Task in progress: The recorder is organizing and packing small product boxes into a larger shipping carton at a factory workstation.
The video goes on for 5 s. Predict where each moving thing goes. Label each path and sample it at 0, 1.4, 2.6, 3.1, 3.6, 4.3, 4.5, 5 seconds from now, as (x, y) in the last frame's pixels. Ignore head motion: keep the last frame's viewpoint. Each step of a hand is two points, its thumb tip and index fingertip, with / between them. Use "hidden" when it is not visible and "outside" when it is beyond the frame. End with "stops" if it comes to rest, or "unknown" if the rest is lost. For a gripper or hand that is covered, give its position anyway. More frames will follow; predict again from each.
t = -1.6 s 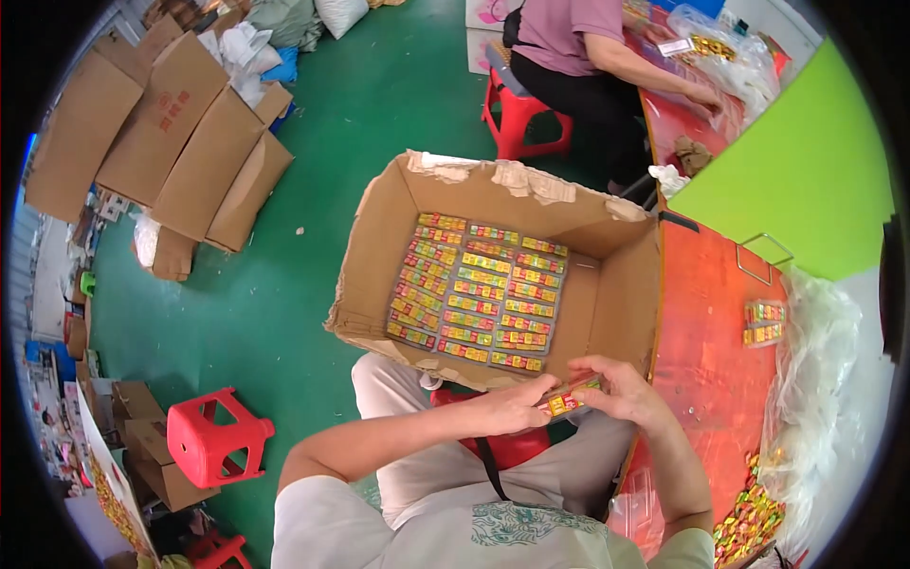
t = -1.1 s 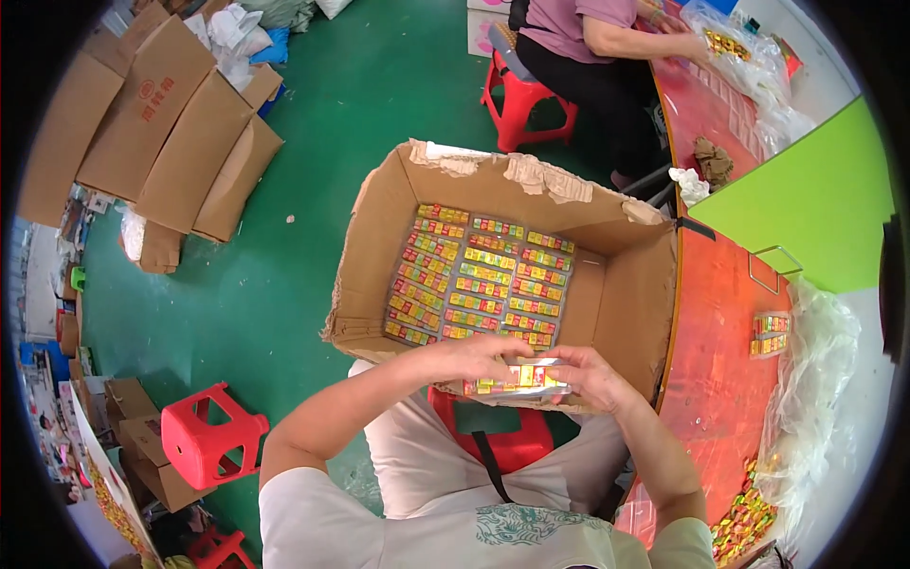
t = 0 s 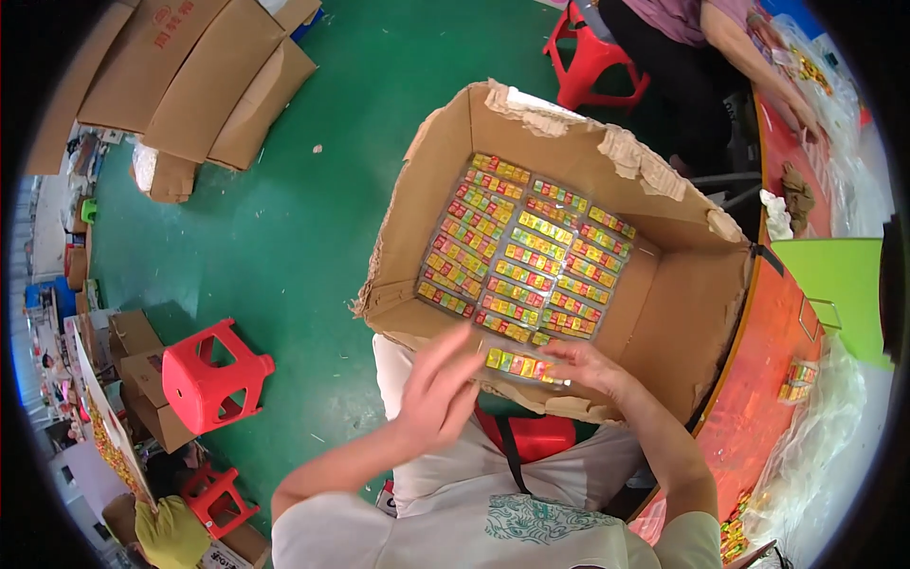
clear pack of colorful small boxes: (523, 366) (441, 303) stops
clear pack of colorful small boxes: (795, 391) (795, 391) (795, 391) (774, 363) (726, 410) (589, 403) (529, 320) (453, 285)
left hand: (468, 385)/(480, 354) (423, 426)/(432, 404) (616, 499)/(642, 488) (736, 406)/(744, 387) (696, 425)/(693, 387) (567, 407)/(584, 370) (487, 317)/(486, 261) (310, 343)/(300, 316)
right hand: (548, 368)/(539, 350) (467, 314)/(463, 307) (785, 400)/(794, 394) (794, 375)/(788, 377) (745, 404)/(748, 403) (605, 413)/(601, 385) (539, 327)/(541, 317) (458, 292)/(468, 287)

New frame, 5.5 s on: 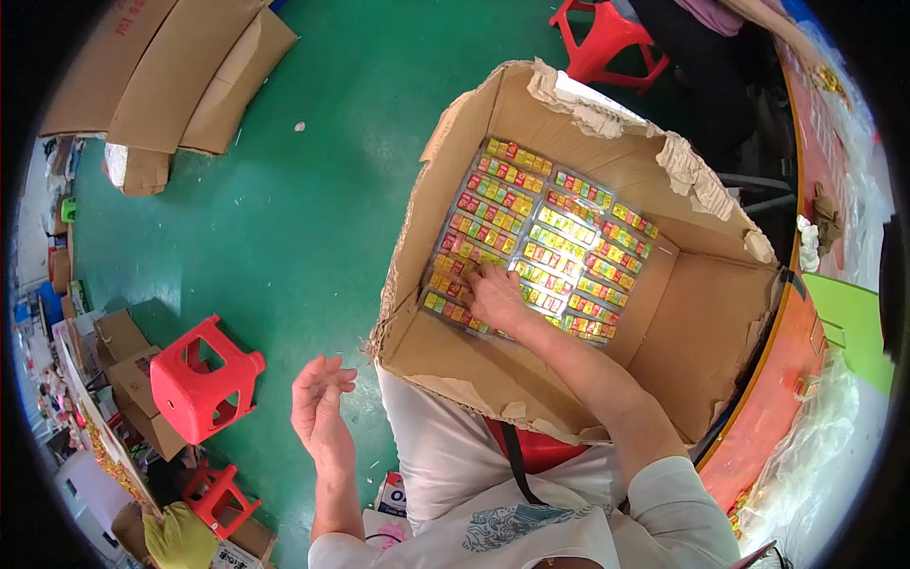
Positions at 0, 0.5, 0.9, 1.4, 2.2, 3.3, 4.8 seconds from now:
clear pack of colorful small boxes: (805, 385) (805, 385) (805, 385) (794, 370) (711, 449) (489, 258) (475, 272)
left hand: (331, 388)/(321, 359) (326, 401)/(317, 373) (546, 469)/(564, 429) (751, 438)/(767, 417) (694, 461)/(701, 428) (307, 393)/(250, 361) (544, 464)/(544, 459)
right hand: (469, 296)/(472, 280) (472, 298)/(468, 265) (698, 356)/(715, 333) (815, 378)/(814, 376) (725, 428)/(749, 408) (503, 267)/(500, 256) (563, 265)/(560, 242)

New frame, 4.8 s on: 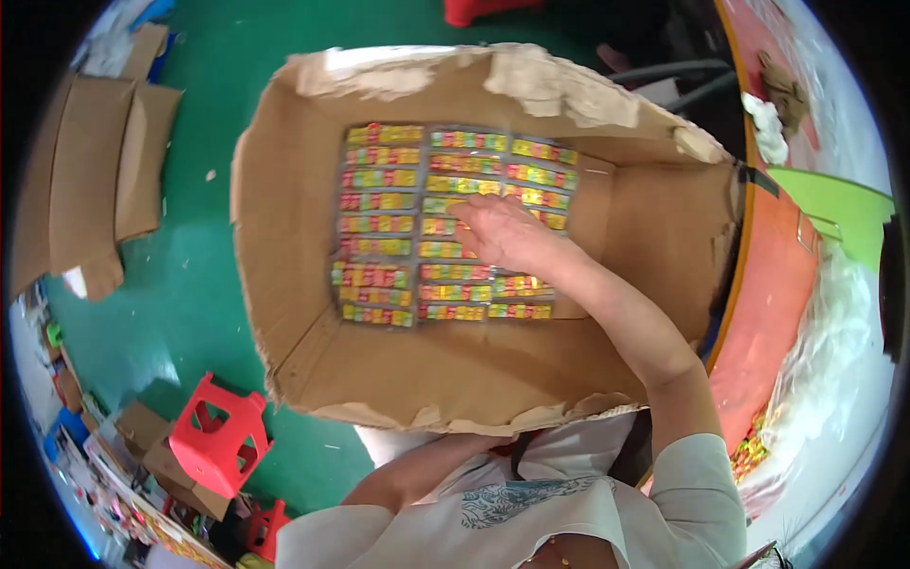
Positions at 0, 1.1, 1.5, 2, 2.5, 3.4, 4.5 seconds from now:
bunch of small colorful boxes: hidden (753, 458) (753, 458) (753, 458) (762, 432) (717, 453) (736, 429)
left hand: (527, 434)/(529, 425) (511, 445)/(513, 419) (640, 496)/(679, 488) (668, 487)/(692, 477) (780, 400)/(792, 401) (728, 455)/(738, 444) (726, 438)/(751, 438)
right hand: (464, 238)/(458, 212) (633, 531)/(656, 521) (647, 506)/(679, 494) (685, 492)/(705, 485) (755, 440)/(763, 440) (725, 462)/(739, 458) (707, 467)/(726, 461)

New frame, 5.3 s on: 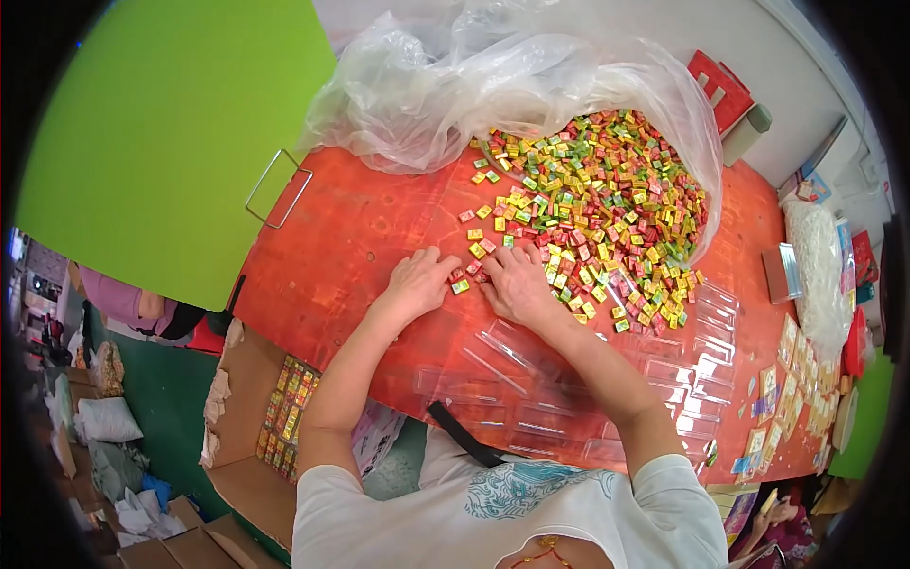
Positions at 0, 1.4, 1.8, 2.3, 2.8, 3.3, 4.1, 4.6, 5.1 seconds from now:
small green box: (461, 286) (471, 297) (472, 298) (463, 295) (453, 291) (441, 291) (455, 291) hidden hidden
small red box: (456, 275) (482, 298) (480, 298) (472, 292) (463, 287) (464, 287) (464, 287) hidden hidden
small yellow box: (475, 233) (475, 233) (475, 233) (474, 232) (473, 280) (474, 282) (474, 282) (475, 282) (463, 281)
small green box: hidden hidden (511, 244) (511, 244) (511, 244) (511, 244) (512, 239) (491, 238) (473, 271)
left hand: (444, 286)/(454, 262) (448, 308)/(445, 286) (474, 312)/(473, 275) (476, 301)/(473, 283) (458, 301)/(452, 269) (431, 314)/(432, 277) (461, 302)/(454, 264) (473, 290)/(470, 272) (459, 296)/(455, 263)
right hand: (485, 284)/(490, 266) (486, 277)/(484, 264) (498, 298)/(503, 282) (482, 232)/(489, 229) (486, 296)/(482, 270) (497, 295)/(489, 267) (512, 243)/(525, 237) (497, 244)/(504, 239) (492, 292)/(489, 263)

